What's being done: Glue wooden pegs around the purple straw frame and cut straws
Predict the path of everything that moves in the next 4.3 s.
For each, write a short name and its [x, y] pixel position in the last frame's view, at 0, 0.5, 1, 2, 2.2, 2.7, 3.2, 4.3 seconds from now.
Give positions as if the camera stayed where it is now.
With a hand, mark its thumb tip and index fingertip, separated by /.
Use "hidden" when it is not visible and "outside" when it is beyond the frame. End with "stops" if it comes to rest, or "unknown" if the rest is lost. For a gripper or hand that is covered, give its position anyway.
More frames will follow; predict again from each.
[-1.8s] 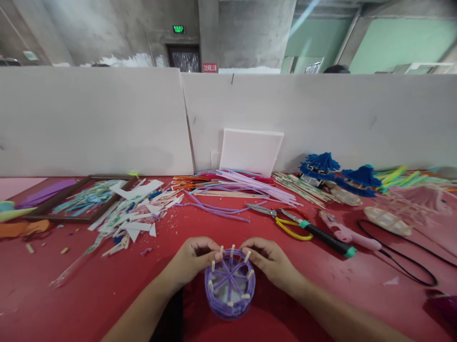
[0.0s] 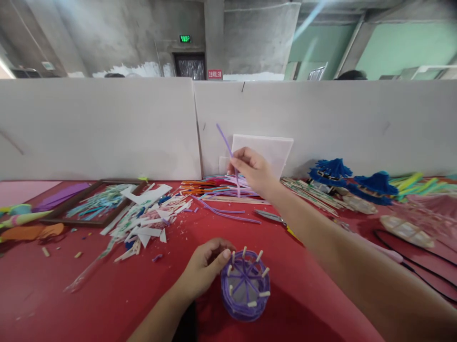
purple straw frame with wooden pegs: [245, 284] [246, 284] [246, 282] [229, 240] stops
long purple straw: [233, 160] [288, 224] [291, 239] [274, 230] [274, 230] [273, 233] [276, 234] [275, 230]
left hand: [232, 249]/[235, 256] [234, 254]/[239, 248] [229, 249]/[241, 244] [234, 245]/[235, 248] [235, 244]/[236, 247] [233, 246]/[233, 247] [234, 246]/[233, 247] [218, 256]/[229, 234]
right hand: [230, 160]/[232, 164] [255, 201]/[263, 206] [276, 237]/[269, 239] [257, 241]/[258, 249] [257, 243]/[259, 251] [256, 241]/[259, 250] [257, 244]/[258, 251] [261, 234]/[263, 240]

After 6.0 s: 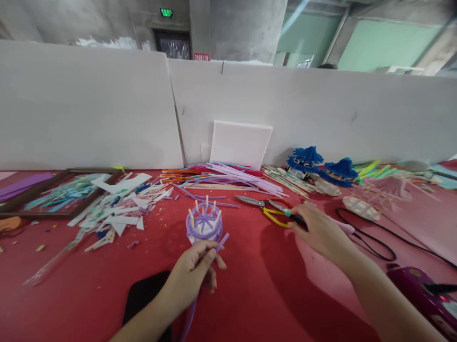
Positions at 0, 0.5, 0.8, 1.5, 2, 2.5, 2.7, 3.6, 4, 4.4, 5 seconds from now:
long purple straw: [198, 285] [205, 283] [202, 287] [205, 299] [145, 282] [177, 291] [168, 291] [163, 272] [132, 242] [210, 173] [217, 176]
scissors with yellow and red handles: [266, 209] [266, 209] [266, 208] [264, 228] [278, 245] [259, 243] [256, 233] [259, 220] [271, 237] stops
black and green handled cutter: [296, 218] [301, 213] [312, 226] stops
left hand: [222, 250]/[222, 254] [223, 253]/[222, 251] [225, 262]/[223, 252] [227, 263]/[221, 258] [184, 233]/[184, 232] [213, 257]/[214, 256] [205, 253]/[209, 252] [201, 248]/[199, 229] [162, 204]/[167, 211] [204, 175]/[211, 174] [190, 183]/[202, 178]
right hand: [289, 223]/[287, 218] [306, 218]/[301, 215] [288, 221]/[274, 209] [283, 241]/[277, 233] [271, 248]/[282, 255] [262, 244]/[272, 251] [256, 233]/[265, 238] [255, 224]/[270, 224] [281, 243]/[286, 240] [215, 173]/[215, 171] [238, 184]/[236, 182]

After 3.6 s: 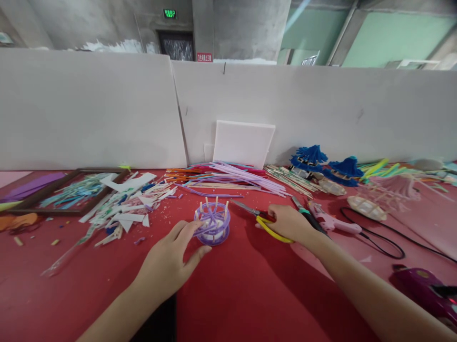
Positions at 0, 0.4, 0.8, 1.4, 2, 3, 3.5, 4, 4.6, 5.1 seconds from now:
purple straw frame with wooden pegs: [212, 223] [212, 223] [212, 223] [212, 223] [212, 223] [212, 223] [210, 224] [218, 232] [219, 228] [216, 226]
long purple straw: [168, 266] [139, 237] [213, 172] [220, 175] [215, 185] [247, 205] [253, 198] [261, 193] [251, 200] [252, 203]
scissors with yellow and red handles: [261, 219] [273, 235] [270, 233] stops
left hand: [204, 244]/[202, 226] [167, 202]/[171, 209] [207, 174]/[213, 173] [194, 182]/[205, 177] [203, 197]/[209, 193] [189, 218]/[197, 203] [207, 228]/[197, 202] [218, 239]/[202, 200] [235, 246]/[206, 209] unknown
right hand: [257, 222]/[273, 222] [283, 241]/[288, 238] [218, 172]/[218, 170] [240, 182]/[239, 181] [224, 192]/[223, 185] [263, 211]/[257, 210] [265, 209]/[262, 206] [269, 209]/[261, 203] [260, 219]/[250, 214] [260, 217]/[252, 212]

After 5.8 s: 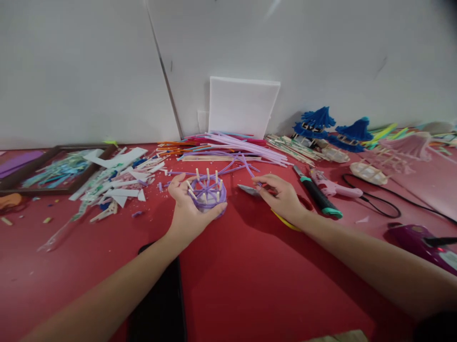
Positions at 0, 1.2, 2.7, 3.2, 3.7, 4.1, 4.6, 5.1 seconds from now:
purple straw frame with wooden pegs: [207, 194] [225, 211] [216, 204] [223, 206] stops
long purple straw: [251, 173] [246, 194] [247, 196] [258, 213] [241, 228] [234, 198] [229, 174] [242, 190]
left hand: [223, 204]/[190, 178] [238, 234]/[229, 198] [228, 216]/[211, 185] [236, 233]/[216, 188] [234, 228]/[230, 230] [212, 202]/[208, 208] [197, 186]/[189, 208] [229, 215]/[242, 216]
right hand: [260, 186]/[251, 182] [241, 229]/[234, 226] [254, 205]/[244, 204] [263, 208]/[249, 205] [255, 228]/[244, 229] [263, 197]/[255, 199] [270, 190]/[267, 195] [271, 201]/[268, 206]

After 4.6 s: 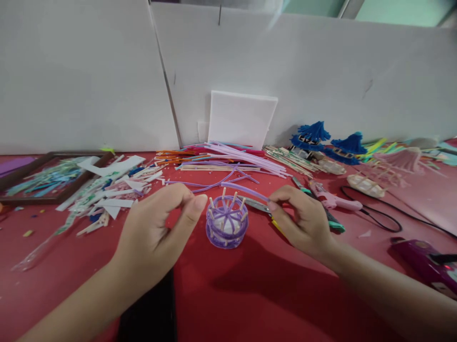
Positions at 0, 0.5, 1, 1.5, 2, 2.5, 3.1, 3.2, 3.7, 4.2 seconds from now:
long purple straw: [232, 186] [246, 203] [305, 158] [284, 168] [273, 174] [248, 240] [235, 240] [235, 240] [224, 239] [223, 239]
left hand: [199, 199]/[190, 223] [233, 231]/[247, 232] [181, 180]/[184, 186] [151, 169]/[150, 168] [151, 179]/[146, 184] [231, 217]/[240, 209] [235, 242]/[242, 246] [232, 242]/[239, 248] [229, 239]/[229, 236] [227, 238]/[227, 242]
right hand: [273, 203]/[271, 208] [277, 216]/[274, 221] [300, 175]/[303, 181] [286, 184]/[288, 189] [279, 190]/[282, 195] [253, 254]/[259, 264] [253, 230]/[253, 236] [255, 221]/[255, 230] [250, 212]/[244, 215] [248, 211]/[244, 213]

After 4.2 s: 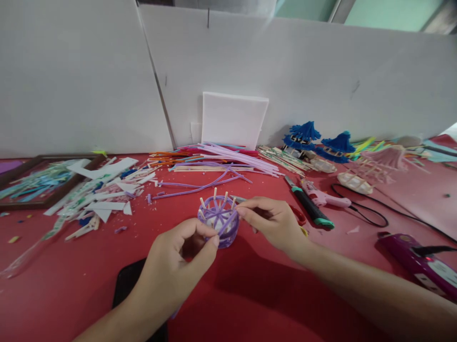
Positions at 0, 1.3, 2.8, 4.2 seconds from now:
long purple straw: [213, 239] [211, 229] [215, 243] [208, 261]
left hand: [216, 239]/[217, 242] [219, 223]/[227, 224] [219, 236]/[220, 248] [212, 256]/[200, 275]
right hand: [238, 211]/[235, 213] [237, 195]/[234, 203] [243, 209]/[246, 209] [242, 209]/[237, 205]

